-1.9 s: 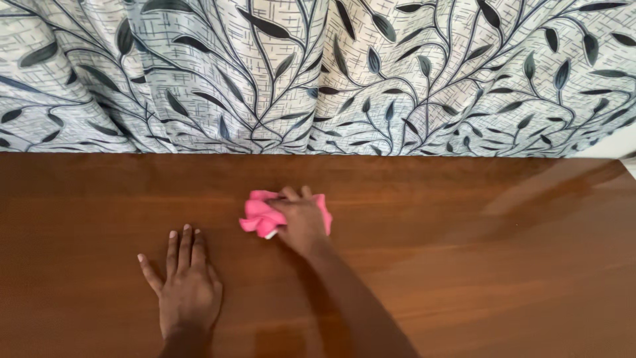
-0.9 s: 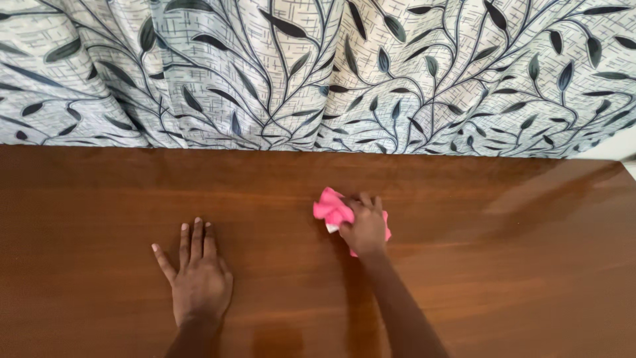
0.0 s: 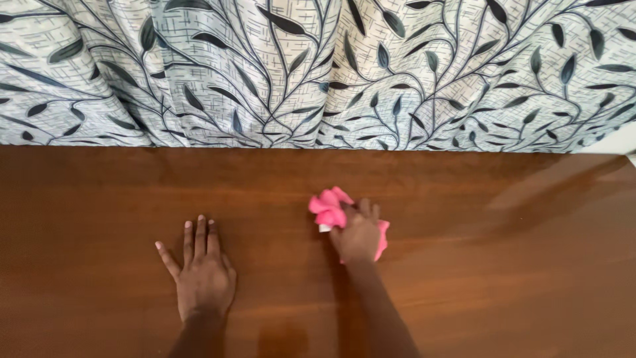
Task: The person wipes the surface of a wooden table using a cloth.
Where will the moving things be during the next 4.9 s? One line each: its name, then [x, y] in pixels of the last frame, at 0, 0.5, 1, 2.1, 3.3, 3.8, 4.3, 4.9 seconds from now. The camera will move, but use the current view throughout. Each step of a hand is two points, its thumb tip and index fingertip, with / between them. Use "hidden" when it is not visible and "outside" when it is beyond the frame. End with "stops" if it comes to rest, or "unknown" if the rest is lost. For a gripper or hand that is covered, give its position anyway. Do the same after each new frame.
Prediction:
pink cloth: [347, 223] [357, 222] [305, 234] [326, 233] [281, 263] [304, 252] [303, 263] [282, 314]
left hand: [218, 254]/[208, 223] [217, 253]/[208, 223] [218, 254]/[208, 222] [217, 256]/[207, 224] [216, 250]/[207, 222] [212, 253]/[204, 225] [223, 252]/[202, 224] [232, 279]/[230, 256]
right hand: [333, 224]/[339, 207] [339, 230]/[338, 214] [300, 239]/[300, 225] [310, 233]/[325, 220] [277, 272]/[276, 253] [306, 253]/[308, 239] [295, 271]/[298, 258] [279, 309]/[282, 294]

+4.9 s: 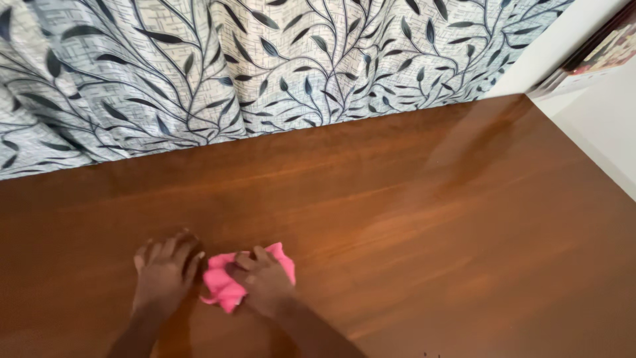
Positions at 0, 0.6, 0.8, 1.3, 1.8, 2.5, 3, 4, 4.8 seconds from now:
pink cloth: [246, 276] [289, 269] [261, 296] [273, 294] [284, 287] [279, 304] [249, 320] [265, 312] [285, 277]
left hand: [198, 257]/[194, 239] [209, 330]/[204, 272] [211, 343]/[212, 279] [218, 326]/[223, 277] outside/[215, 287] [205, 341]/[214, 282] [237, 353]/[246, 305] [263, 331]/[263, 297] [294, 297]/[293, 263]
right hand: [243, 272]/[244, 260] [278, 285]/[277, 268] [259, 302]/[258, 284] [270, 308]/[258, 284] [286, 292]/[282, 267] [269, 321]/[267, 287] [270, 355]/[258, 316] [312, 344]/[319, 310] [323, 338]/[331, 329]

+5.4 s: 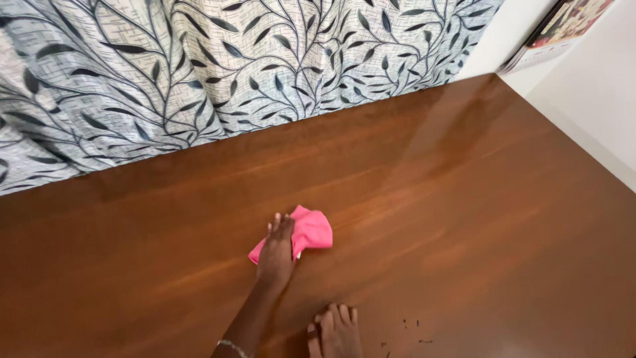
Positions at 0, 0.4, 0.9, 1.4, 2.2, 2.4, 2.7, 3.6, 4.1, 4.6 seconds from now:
pink cloth: [293, 235] [316, 215] [332, 246] [212, 269] [280, 288] [285, 287] [241, 287] [233, 309] [104, 332] [195, 324]
left hand: [296, 245]/[294, 219] [319, 228]/[320, 204] [332, 252]/[342, 238] [216, 286]/[213, 256] [280, 304]/[282, 272] [284, 301]/[290, 272] [237, 300]/[243, 277] [229, 331]/[236, 296] [111, 350]/[97, 321] [206, 332]/[214, 308]
right hand: [312, 329]/[320, 318] [309, 335]/[319, 323] [315, 325]/[321, 315] [310, 321]/[315, 317] [310, 316]/[316, 310] [311, 315]/[317, 309] [311, 306]/[317, 302] [312, 307]/[316, 303] [312, 307]/[318, 303] [197, 352]/[200, 325]

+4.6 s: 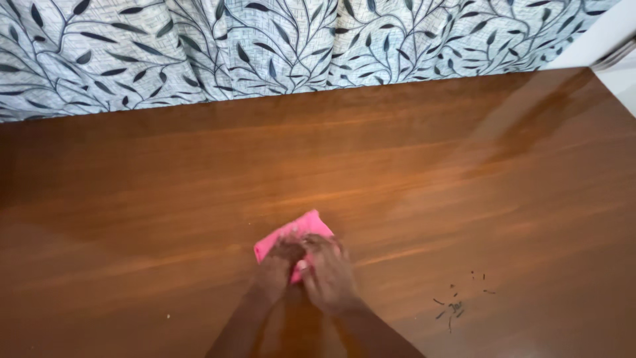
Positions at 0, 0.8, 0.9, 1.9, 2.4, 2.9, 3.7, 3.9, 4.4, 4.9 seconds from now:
pink cloth: [296, 245] [288, 264] [305, 246] [266, 293] [202, 330] [258, 282] [261, 242] [344, 223] [295, 279] [243, 321]
left hand: [294, 257]/[303, 238] [188, 283]/[193, 244] [184, 288]/[195, 245] [178, 283]/[197, 248] [171, 281]/[192, 251] [183, 288]/[196, 252] [182, 288]/[199, 252] [181, 286]/[200, 249] [182, 282]/[201, 245] [185, 279]/[201, 244]
right hand: [310, 264]/[312, 243] [274, 279]/[267, 262] [289, 259]/[285, 242] [252, 314]/[248, 295] [186, 351]/[172, 335] [242, 301]/[234, 288] [249, 249]/[245, 236] [319, 217]/[319, 202] [280, 289]/[271, 271] [229, 345]/[213, 321]

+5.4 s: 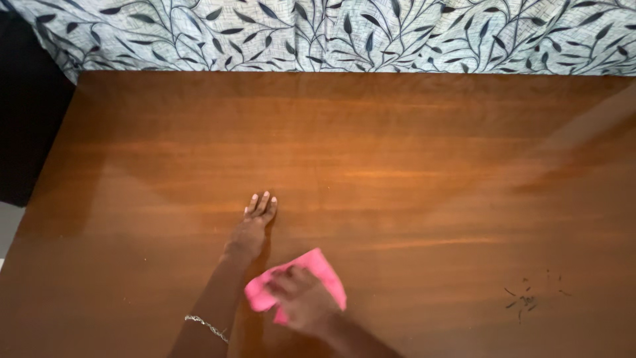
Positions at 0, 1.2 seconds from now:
pink cloth: [297, 286] [355, 279]
left hand: [258, 228]/[275, 199] [316, 231]/[303, 198]
right hand: [284, 310]/[274, 285] [342, 291]/[335, 270]

